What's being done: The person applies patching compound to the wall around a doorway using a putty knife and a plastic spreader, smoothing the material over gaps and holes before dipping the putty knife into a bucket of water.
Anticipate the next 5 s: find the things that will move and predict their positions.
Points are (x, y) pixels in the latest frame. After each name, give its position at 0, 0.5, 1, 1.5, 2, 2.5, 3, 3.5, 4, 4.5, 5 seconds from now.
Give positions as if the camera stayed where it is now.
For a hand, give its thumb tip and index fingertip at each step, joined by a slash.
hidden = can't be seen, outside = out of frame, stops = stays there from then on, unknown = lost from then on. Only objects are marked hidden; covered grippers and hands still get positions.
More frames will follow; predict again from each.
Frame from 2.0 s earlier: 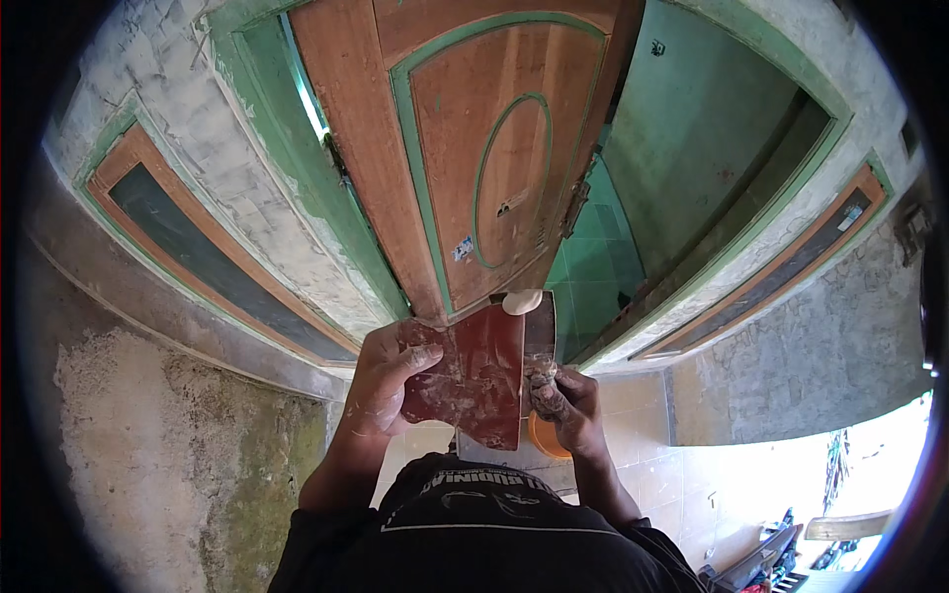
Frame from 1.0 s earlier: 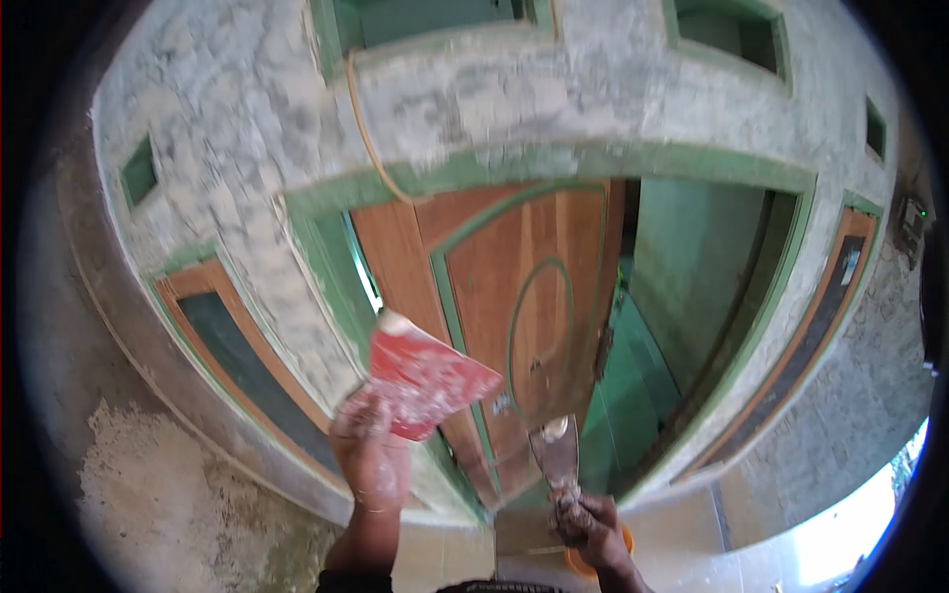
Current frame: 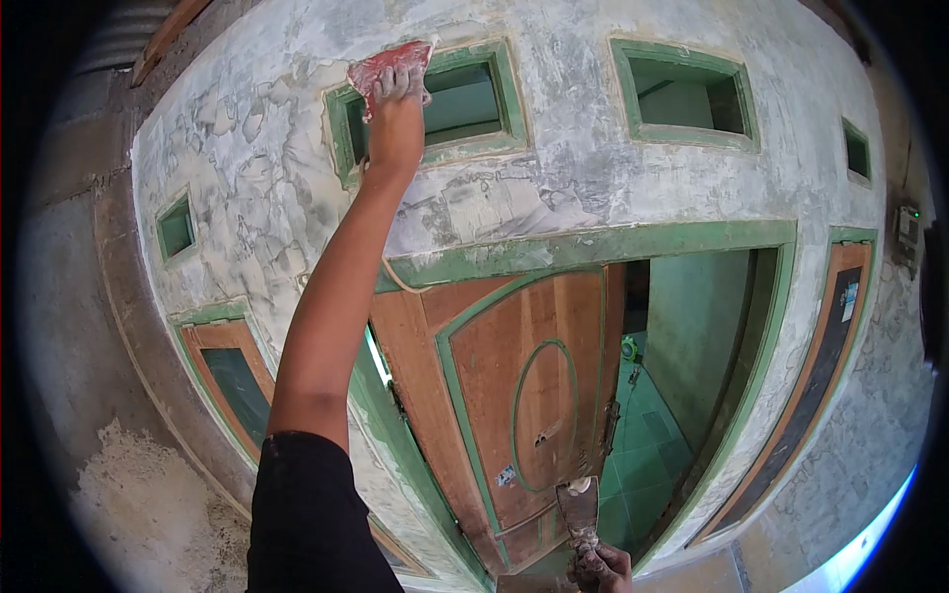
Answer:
red plastic spreader: (389, 70) (376, 68) (397, 67) (385, 63) (385, 97) (412, 92) (396, 61) (487, 257) (501, 291) (482, 301) (476, 315)
metal putty knife: (583, 526) (589, 528) (602, 529) (593, 529) (599, 527) (601, 529) (609, 530) (604, 476) (563, 433) (611, 412) (592, 432)
left hand: (415, 93)/(415, 63) (410, 77)/(409, 40) (414, 88)/(423, 56) (396, 94)/(405, 55) (396, 129)/(407, 100) (428, 125)/(433, 87) (417, 84)/(426, 48) (496, 333)/(516, 311) (505, 364)/(516, 355) (483, 371)/(496, 359) (475, 388)/(488, 378)
right hand: (590, 556)/(584, 567) (597, 554)/(594, 570) (607, 554)/(603, 566) (600, 554)/(596, 565) (607, 556)/(604, 566) (607, 558)/(598, 560) (618, 556)/(608, 566) (628, 518)/(601, 522) (573, 493)/(548, 487) (614, 464)/(585, 466) (591, 490)/(565, 485)

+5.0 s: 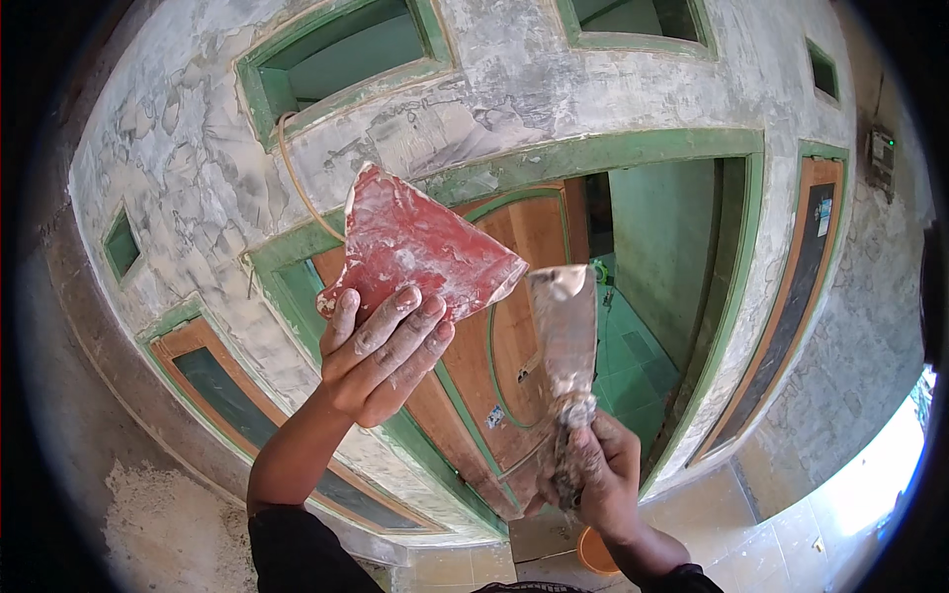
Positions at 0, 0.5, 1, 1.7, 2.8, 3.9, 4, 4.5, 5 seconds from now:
red plastic spreader: (417, 255) (435, 294) (500, 382) (463, 356) (514, 461) (514, 488) (506, 488) (349, 318) (258, 40)
metal putty knife: (568, 368) (594, 359) (552, 347) (540, 441) (567, 432) (577, 458) (587, 463) (598, 464) (596, 451)
left hand: (429, 337)/(442, 324) (442, 366)/(454, 359) (461, 436)/(482, 424) (437, 389)/(427, 367) (486, 445)/(495, 427) (490, 475)/(503, 458) (481, 471)/(496, 456) (299, 337)/(305, 316) (283, 69)/(274, 35)
right hand: (577, 434)/(549, 431) (612, 415)/(579, 418) (585, 389)/(567, 410) (562, 475)/(551, 485) (586, 459)/(591, 426) (596, 480)/(600, 456) (614, 476)/(613, 454) (616, 481)/(614, 458) (619, 470)/(619, 450)

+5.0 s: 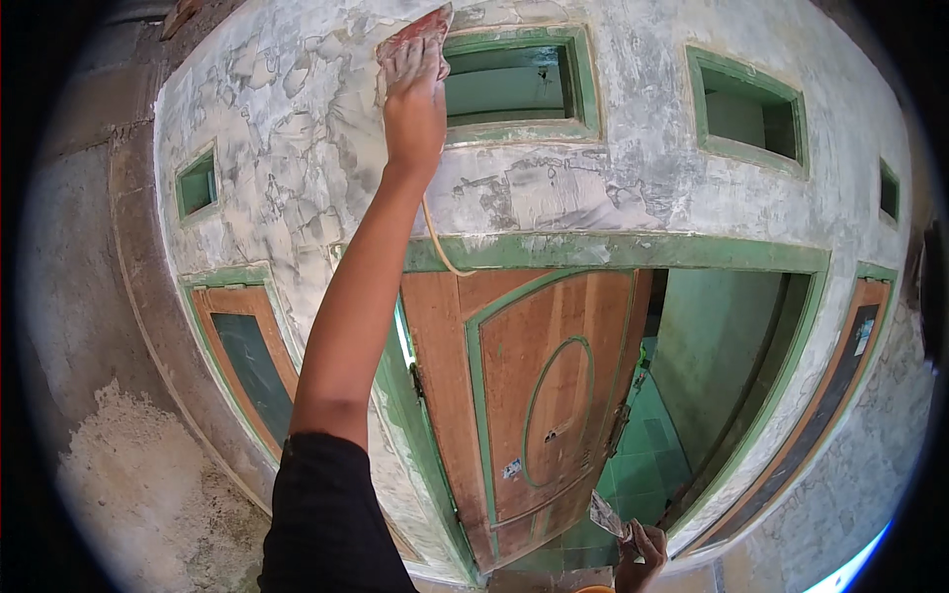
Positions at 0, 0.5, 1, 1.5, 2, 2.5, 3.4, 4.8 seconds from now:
red plastic spreader: (415, 39) (425, 70) (443, 75) (451, 63) (452, 60) (448, 45) (564, 416) (525, 476)
metal putty knife: (612, 520) (616, 520) (623, 524) (626, 520) (626, 519) (628, 520) (627, 439) (608, 488)
left hand: (431, 78)/(433, 40) (434, 101)/(442, 69) (453, 102)/(462, 75) (467, 91)/(476, 61) (468, 93)/(476, 64) (460, 79)/(475, 45) (540, 424)/(544, 402) (491, 456)/(511, 443)
right hand: (629, 542)/(635, 523) (634, 540)/(637, 522) (637, 540)/(642, 525) (631, 545)/(643, 522) (632, 546)/(645, 521) (632, 548)/(646, 522) (642, 483)/(625, 500) (631, 509)/(640, 485)

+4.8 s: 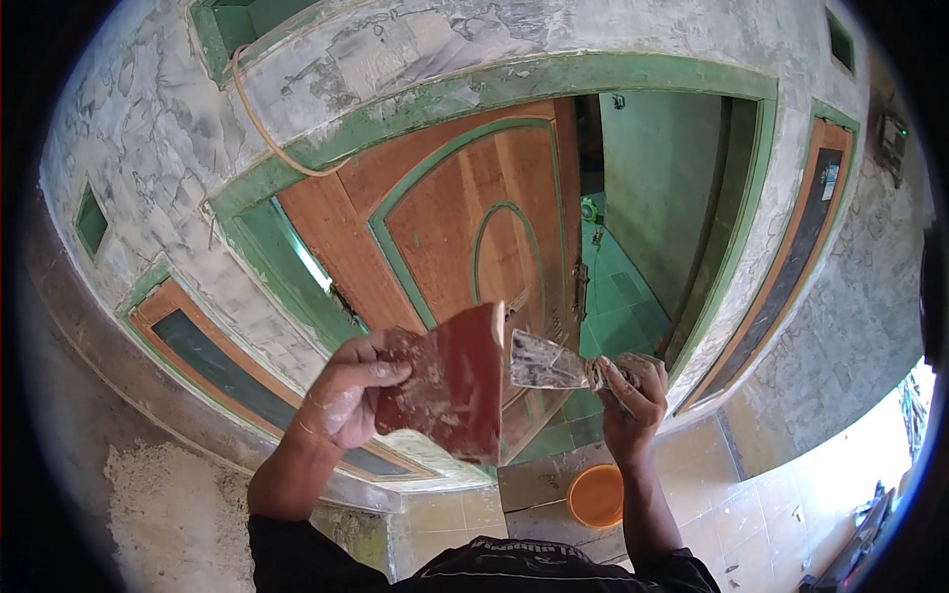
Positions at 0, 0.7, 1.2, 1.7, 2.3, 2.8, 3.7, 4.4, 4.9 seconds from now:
red plastic spreader: (449, 381) (157, 36) (211, 7) (197, 25) (182, 5) outside (507, 210) (522, 374) (498, 415)
metal putty knife: (566, 369) (597, 367) (614, 359) (613, 359) (627, 356) (636, 355) (602, 342) (587, 337) (585, 369)
left hand: (402, 367)/(423, 346) (171, 58)/(157, 27) (231, 50)/(239, 13) (213, 61)/(216, 26) (203, 31)/outside (212, 18)/outside (440, 225)/(440, 173) (488, 372)/(496, 350) (453, 389)/(478, 370)
right hand: (600, 389)/(601, 360) (609, 401)/(617, 370) (619, 393)/(627, 363) (620, 393)/(626, 364) (633, 391)/(644, 362) (640, 389)/(650, 361) (631, 384)/(610, 385) (608, 386)/(594, 392) (603, 392)/(612, 363)

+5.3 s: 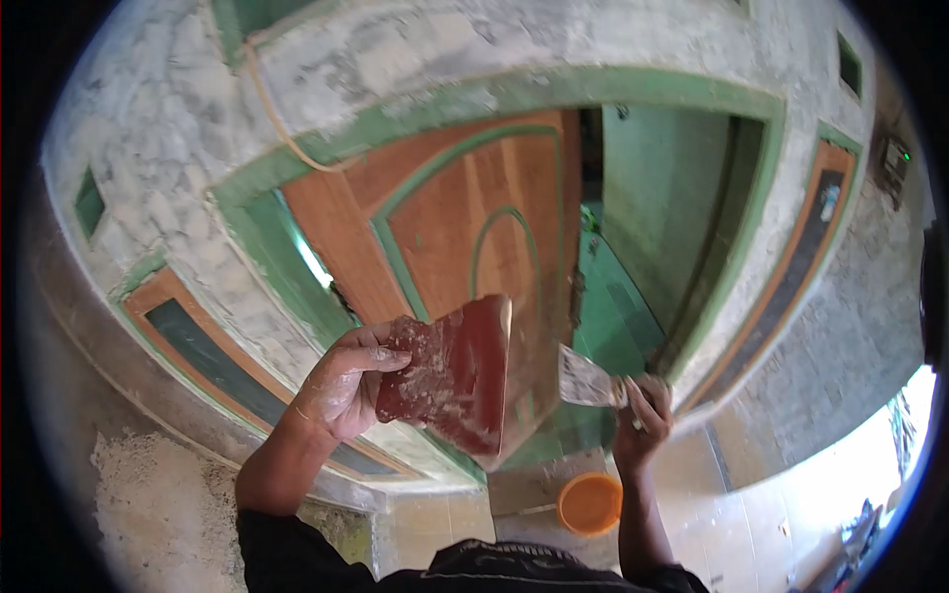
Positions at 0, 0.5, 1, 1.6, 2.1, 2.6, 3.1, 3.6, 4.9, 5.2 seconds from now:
red plastic spreader: (452, 371) (146, 65) outside outside outside outside (573, 337) (552, 449) (502, 454) (512, 450)
metal putty knife: (599, 387) (613, 381) (618, 379) (620, 374) (637, 375) (660, 383) (641, 411) (647, 432) (599, 508) (581, 509)
left hand: (401, 349)/(426, 329) (160, 84)/(151, 51) (233, 16)/outside (227, 25)/outside (256, 15)/outside (284, 39)/(276, 0) (537, 354)/(540, 318) (528, 452)/(537, 438) (483, 451)/(491, 440) (491, 446)/(499, 437)
right hand: (621, 407)/(627, 383) (621, 409)/(631, 383) (628, 405)/(637, 381) (628, 403)/(637, 379) (641, 404)/(653, 380) (649, 413)/(658, 392) (646, 453)/(630, 450) (656, 469)/(649, 473) (600, 506)/(599, 510) (581, 513)/(579, 508)

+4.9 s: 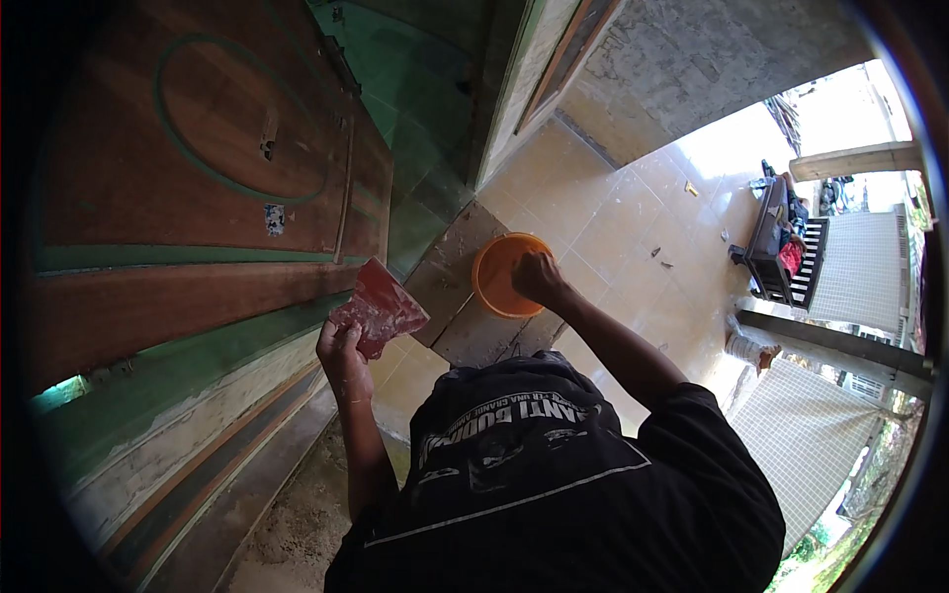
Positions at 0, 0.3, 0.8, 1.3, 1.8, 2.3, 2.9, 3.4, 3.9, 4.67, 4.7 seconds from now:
red plastic spreader: (378, 310) (383, 296) (384, 304) (383, 305) (379, 313) (381, 315) (384, 324) (388, 341) (390, 351) (396, 365) (395, 366)
metal putty knife: (519, 270) (501, 280) (528, 290) (520, 261) (530, 279) (500, 278) (534, 250) (533, 283) (508, 271) (488, 271) (486, 273)
left hand: (357, 327)/(353, 306) (359, 313)/(357, 294) (362, 319)/(359, 298) (361, 322)/(360, 303) (358, 330)/(355, 310) (356, 335)/(352, 313) (364, 345)/(358, 322) (368, 361)/(362, 340) (371, 373)/(366, 353) (378, 388)/(369, 366) (377, 390)/(367, 367)
right hand: (519, 268)/(521, 271) (505, 286)/(499, 280) (531, 294)/(529, 292) (533, 272)/(523, 265) (530, 286)/(535, 290) (500, 286)/(494, 277) (547, 265)/(548, 257) (544, 278)/(550, 280) (519, 275)/(511, 269) (495, 280)/(488, 276) (496, 284)/(489, 280)

